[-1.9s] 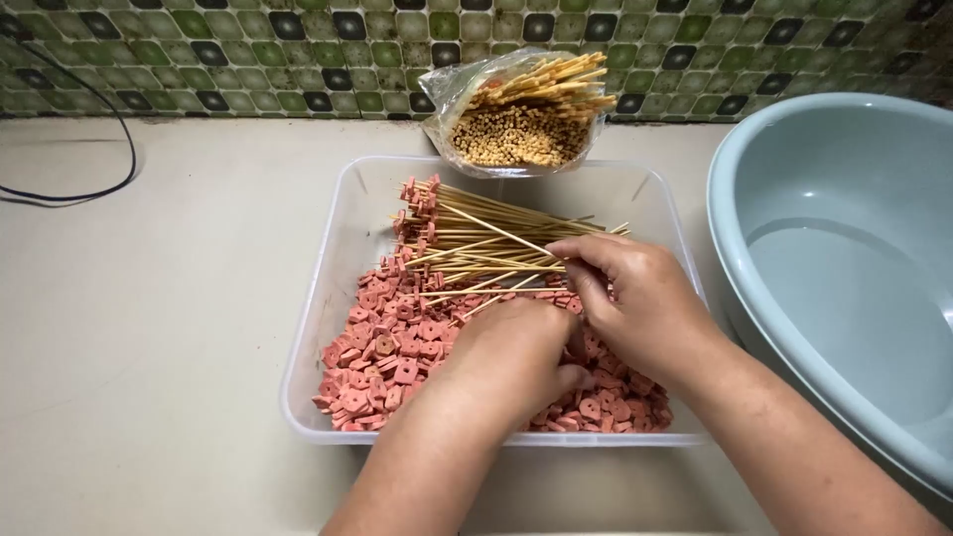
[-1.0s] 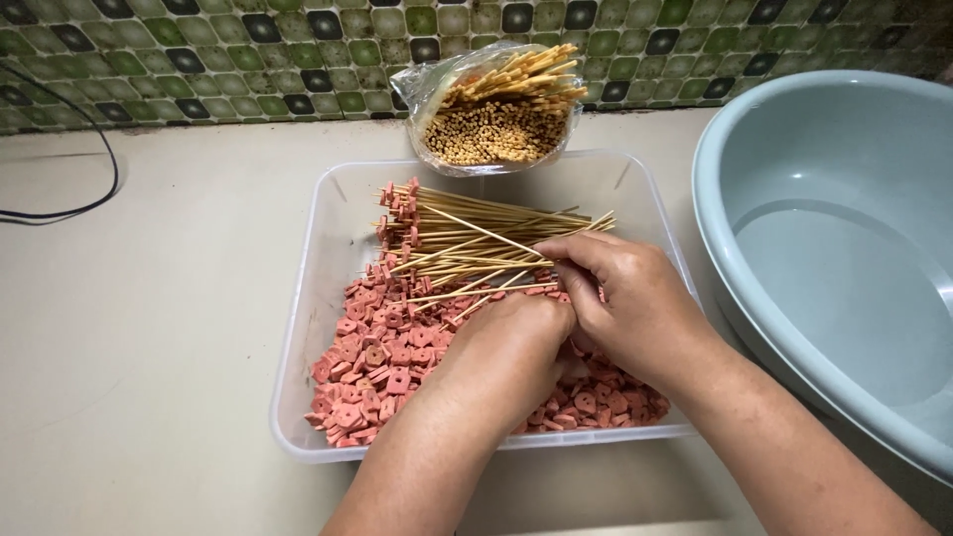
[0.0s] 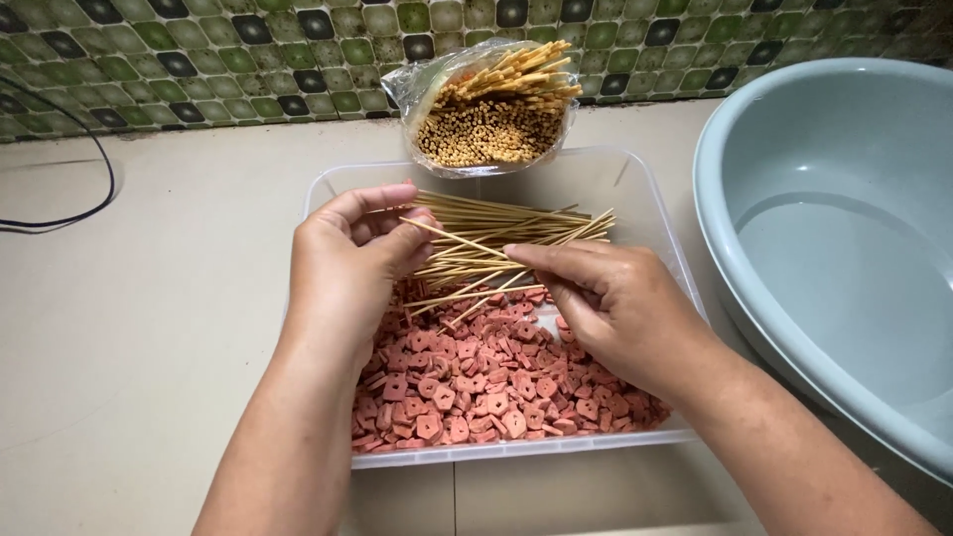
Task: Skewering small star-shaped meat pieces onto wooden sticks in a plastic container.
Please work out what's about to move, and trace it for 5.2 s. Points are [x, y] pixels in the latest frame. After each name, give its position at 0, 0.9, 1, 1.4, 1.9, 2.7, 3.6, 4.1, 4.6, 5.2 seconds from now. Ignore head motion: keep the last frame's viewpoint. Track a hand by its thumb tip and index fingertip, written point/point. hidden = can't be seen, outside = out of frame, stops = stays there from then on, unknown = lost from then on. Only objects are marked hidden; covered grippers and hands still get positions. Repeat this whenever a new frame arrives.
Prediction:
wooden skewer: [476, 246] [484, 247] [484, 249] [488, 251] [499, 251] [502, 273] hidden hidden hidden hidden
wooden skewer: hidden hidden hidden hidden hidden hidden hidden hidden [555, 202] [528, 197]
left hand: [427, 216]/[416, 194] [406, 215]/[401, 196] [409, 217]/[406, 197] [418, 233]/[429, 211] [479, 253]/[459, 208] [471, 289]/[465, 282] [513, 110]/[473, 79] [508, 109]/[502, 113] [622, 325]/[615, 344] [629, 421]/[598, 351]
right hand: [556, 286]/[509, 249] [558, 280]/[515, 251] [561, 283]/[514, 251] [558, 283]/[517, 251] [548, 278]/[523, 250] [546, 264]/[528, 244] [558, 264]/[536, 221] [559, 264]/[534, 228] [617, 199]/[575, 185] [581, 257]/[543, 243]

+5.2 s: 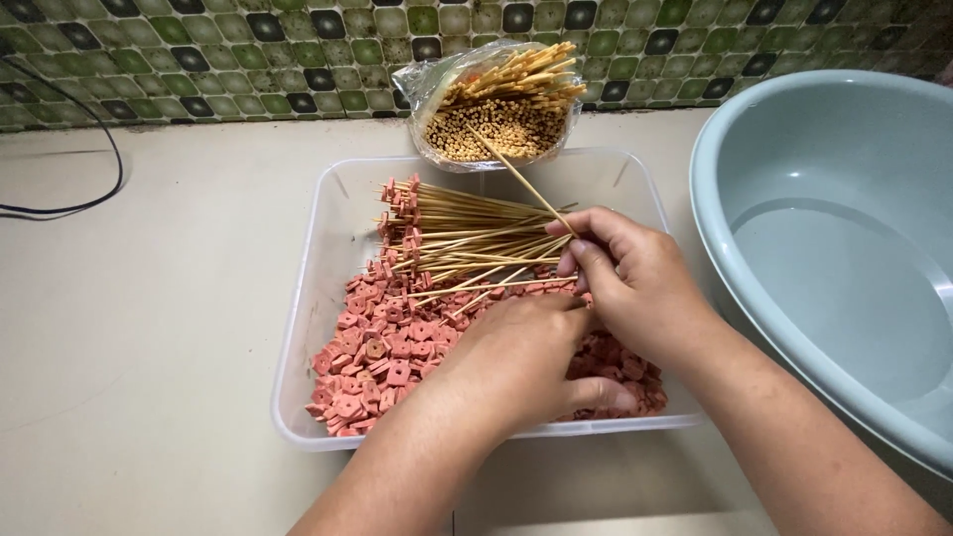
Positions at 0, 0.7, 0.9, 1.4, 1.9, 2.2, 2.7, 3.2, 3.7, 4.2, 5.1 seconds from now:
wooden skewer: [533, 191] [529, 191] [528, 192] [533, 203] [514, 207] [507, 214] [504, 217] [505, 218] [505, 221] [506, 221] [477, 249]
left hand: [627, 406]/[598, 341] [556, 414]/[576, 389] [515, 418]/[549, 382] [529, 367]/[531, 352] [539, 349]/[546, 333] [538, 360]/[546, 336] [533, 351]/[541, 330] [513, 353]/[541, 329] [527, 372]/[545, 338] [540, 363]/[542, 344] [392, 226]/[396, 211]
right hand: [583, 249]/[546, 235] [579, 249]/[547, 233] [578, 249]/[546, 234] [577, 252]/[547, 236] [569, 255]/[542, 234] [567, 260]/[537, 243] [566, 262]/[538, 247] [566, 263]/[539, 248] [565, 263]/[538, 252] [566, 266]/[539, 253] [547, 293]/[504, 252]

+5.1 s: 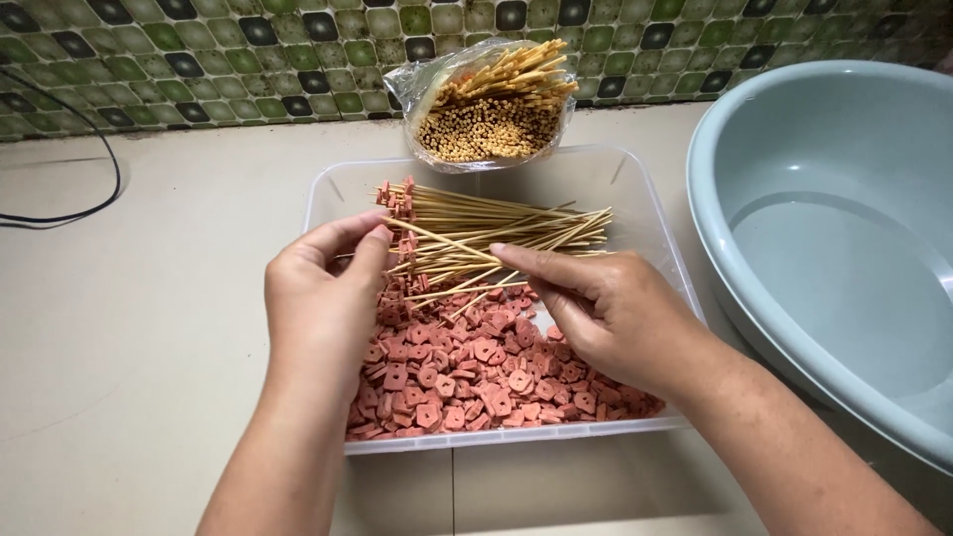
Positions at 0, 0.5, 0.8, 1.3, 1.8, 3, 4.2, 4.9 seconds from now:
wooden skewer: [469, 250] [469, 261] [473, 261] [476, 257] [482, 256] [505, 280] hidden hidden
pink star-shaped meat piece: [381, 222] [379, 228] [385, 227] [398, 225] [413, 227] hidden hidden hidden
left hand: [384, 230]/[388, 214] [376, 228]/[382, 212] [380, 232]/[389, 216] [396, 234]/[403, 220] [404, 239]/[418, 217] [491, 287]/[501, 274] [425, 305]/[501, 272] [424, 249]/[502, 218]
right hand: [541, 293]/[496, 253] [542, 298]/[493, 260] [547, 296]/[496, 260] [545, 290]/[497, 255] [547, 289]/[503, 254] [558, 294]/[533, 284] [568, 266]/[532, 249] [565, 266]/[531, 249]

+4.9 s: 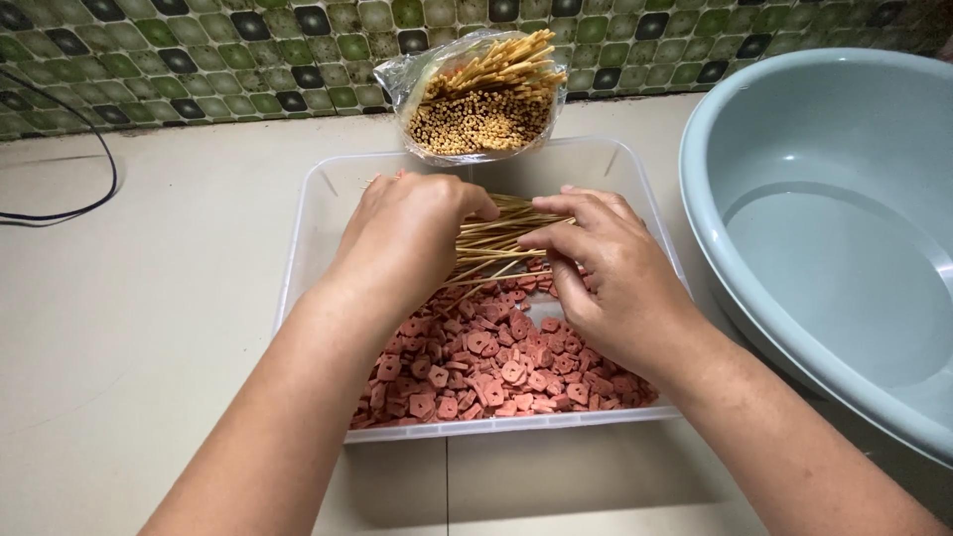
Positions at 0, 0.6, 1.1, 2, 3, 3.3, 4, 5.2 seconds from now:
wooden skewer: hidden hidden hidden hidden hidden hidden [533, 211] [523, 194]
left hand: [416, 242]/[494, 210] [464, 220]/[476, 222] [474, 223]/[478, 222] [454, 144]/[458, 152] [463, 134]/[460, 173] [503, 111]/[490, 121] [620, 348]/[605, 373] [561, 361]/[567, 346]
right hand: [555, 258]/[522, 241] [556, 255]/[523, 242] [558, 258]/[522, 241] [554, 260]/[522, 247] [552, 260]/[520, 250] [563, 253]/[527, 231] [546, 245]/[530, 208] [562, 226]/[551, 240]

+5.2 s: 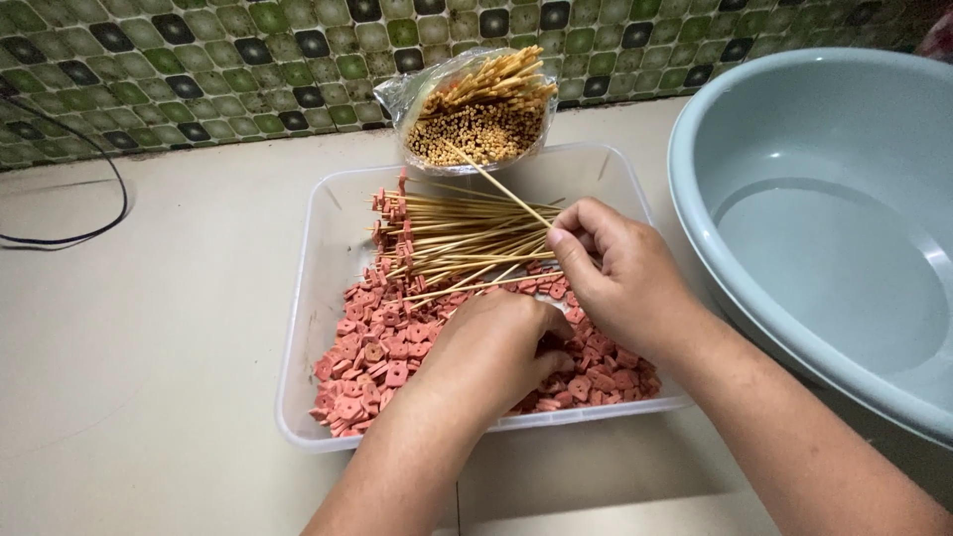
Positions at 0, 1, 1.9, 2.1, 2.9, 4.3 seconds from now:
wooden skewer: [518, 201] [518, 214] [480, 236] [480, 237] [489, 241] hidden
pink star-shaped meat piece: hidden hidden [407, 203] [406, 203] [424, 216] hidden
left hand: [562, 359]/[567, 344] [582, 337]/[559, 342] [406, 207]/[412, 192] [406, 211]/[411, 189] [396, 218]/[404, 184] [511, 104]/[496, 71]
right hand: [557, 230]/[547, 244] [551, 242]/[540, 252] [540, 275]/[495, 234] [541, 275]/[493, 234] [537, 270]/[505, 237] [553, 253]/[529, 205]

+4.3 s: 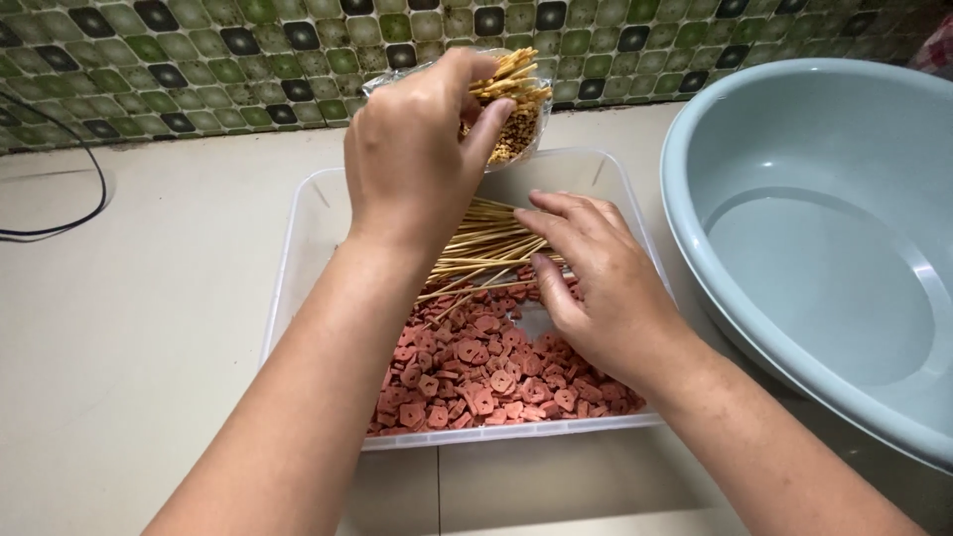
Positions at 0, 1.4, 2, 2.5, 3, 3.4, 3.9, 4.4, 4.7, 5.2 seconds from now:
wooden skewer: hidden [515, 181] [504, 185] [501, 197] [490, 213] [476, 236] [478, 238] [477, 239] [479, 234] [466, 237]
left hand: [502, 106]/[486, 72] [555, 409]/[556, 390] [532, 371]/[543, 369] [529, 357]/[535, 353] [519, 346]/[538, 339] [512, 350]/[527, 348] [515, 341]/[510, 344] [550, 364]/[532, 347] [508, 329]/[550, 312] [447, 258]/[457, 246]
right hand: [541, 260]/[518, 210] [564, 236]/[532, 212] [556, 240]/[524, 217] [554, 244]/[521, 222] [549, 258]/[511, 234] [549, 275]/[505, 240] [552, 280]/[505, 241] [550, 281]/[505, 241] [558, 278]/[508, 235] [525, 278]/[486, 234]

